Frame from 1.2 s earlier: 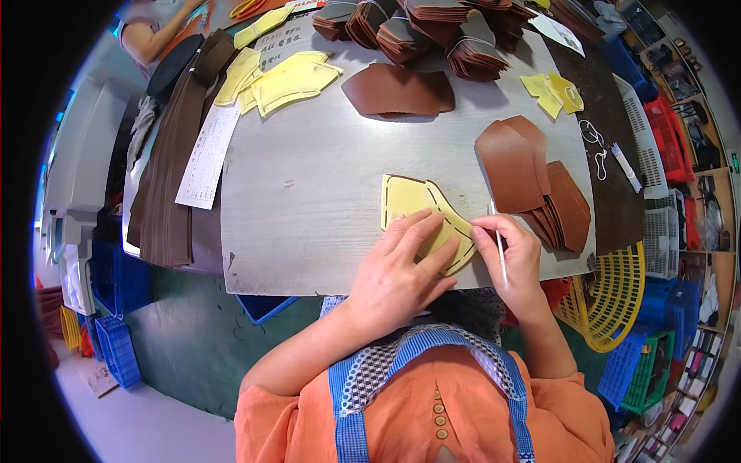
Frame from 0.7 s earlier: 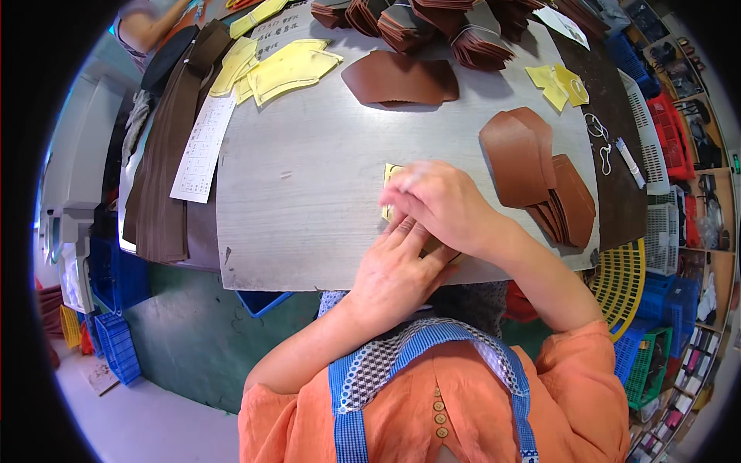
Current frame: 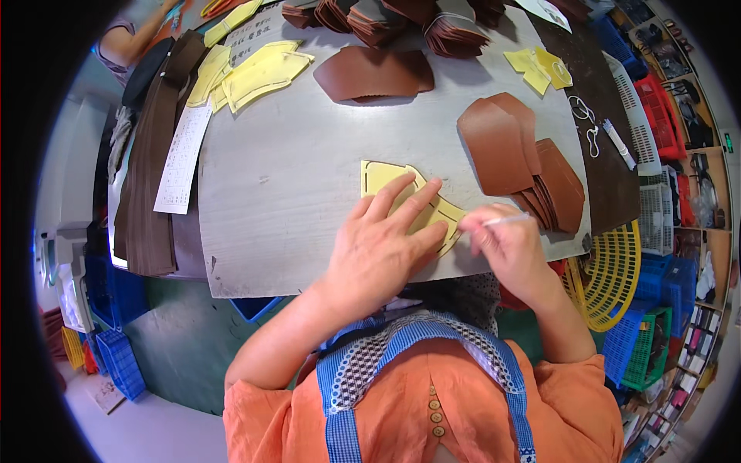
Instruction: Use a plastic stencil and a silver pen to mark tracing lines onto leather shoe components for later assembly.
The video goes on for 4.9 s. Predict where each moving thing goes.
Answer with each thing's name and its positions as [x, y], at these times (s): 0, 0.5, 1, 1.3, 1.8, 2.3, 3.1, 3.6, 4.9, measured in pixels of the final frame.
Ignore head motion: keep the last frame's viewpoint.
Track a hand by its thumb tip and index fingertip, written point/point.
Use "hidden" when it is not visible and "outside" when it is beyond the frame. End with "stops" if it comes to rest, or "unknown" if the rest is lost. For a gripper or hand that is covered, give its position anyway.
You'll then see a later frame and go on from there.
yellow plastic stencil: [410, 199] [518, 147] [413, 203] [408, 203] [416, 202] [425, 203] [416, 203] stops
silver pen: [498, 221] [587, 189] [490, 222] [445, 168] [491, 198] [480, 230] [493, 208] [440, 135] [494, 230]
brown leather piece: hidden [500, 160] [501, 142] [501, 142] [501, 142] [501, 142] hidden hidden hidden
brown leather piece: [373, 73] [386, 118] [388, 164] hidden hidden hidden [511, 142] [511, 142] hidden
brown leather piece: hidden hidden hidden hidden hidden hidden [379, 78] [379, 78] [370, 195]
left hand: [426, 248]/[438, 222] [375, 200]/[374, 131] [435, 266]/[443, 225] [429, 266]/[436, 234] [428, 260]/[440, 232] [427, 224]/[440, 161] [436, 267]/[446, 232] [432, 267]/[445, 236] [437, 271]/[450, 234]
right hand: [466, 231]/[466, 229] [566, 170]/[569, 167] [464, 218]/[471, 205] [403, 187]/[407, 187] [462, 208]/[465, 213] [450, 219]/[455, 203] [475, 208]/[481, 186] [419, 143]/[418, 152] [468, 225]/[473, 211]

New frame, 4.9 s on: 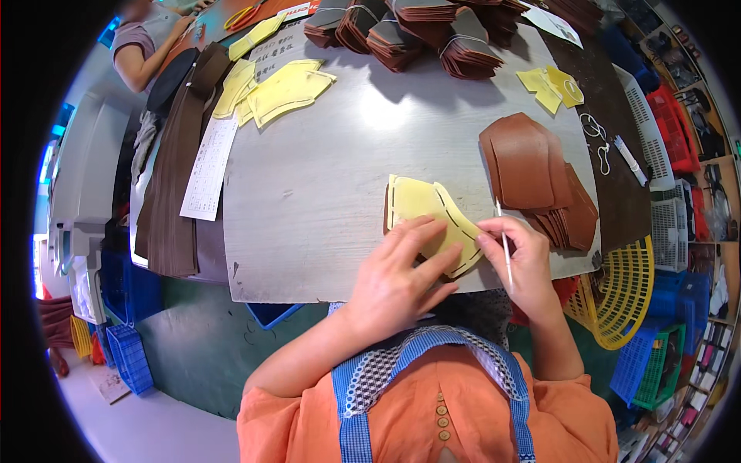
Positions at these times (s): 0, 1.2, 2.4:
yellow plastic stencil: [432, 216] [428, 222] [627, 192]
silver pen: [505, 245] [500, 266] [573, 207]
brown leather piece: [387, 211] hidden [450, 180]
stack of brown leather pieces: [522, 166] [522, 166] [453, 175]
fanned stack of brown leather pieces: [570, 214] [570, 214] [537, 208]
left hand: [449, 285]/[462, 249] [439, 280]/[452, 251] [432, 184]/[455, 138]
right hand: [480, 240]/[485, 228] [471, 266]/[473, 263] [548, 219]/[561, 186]

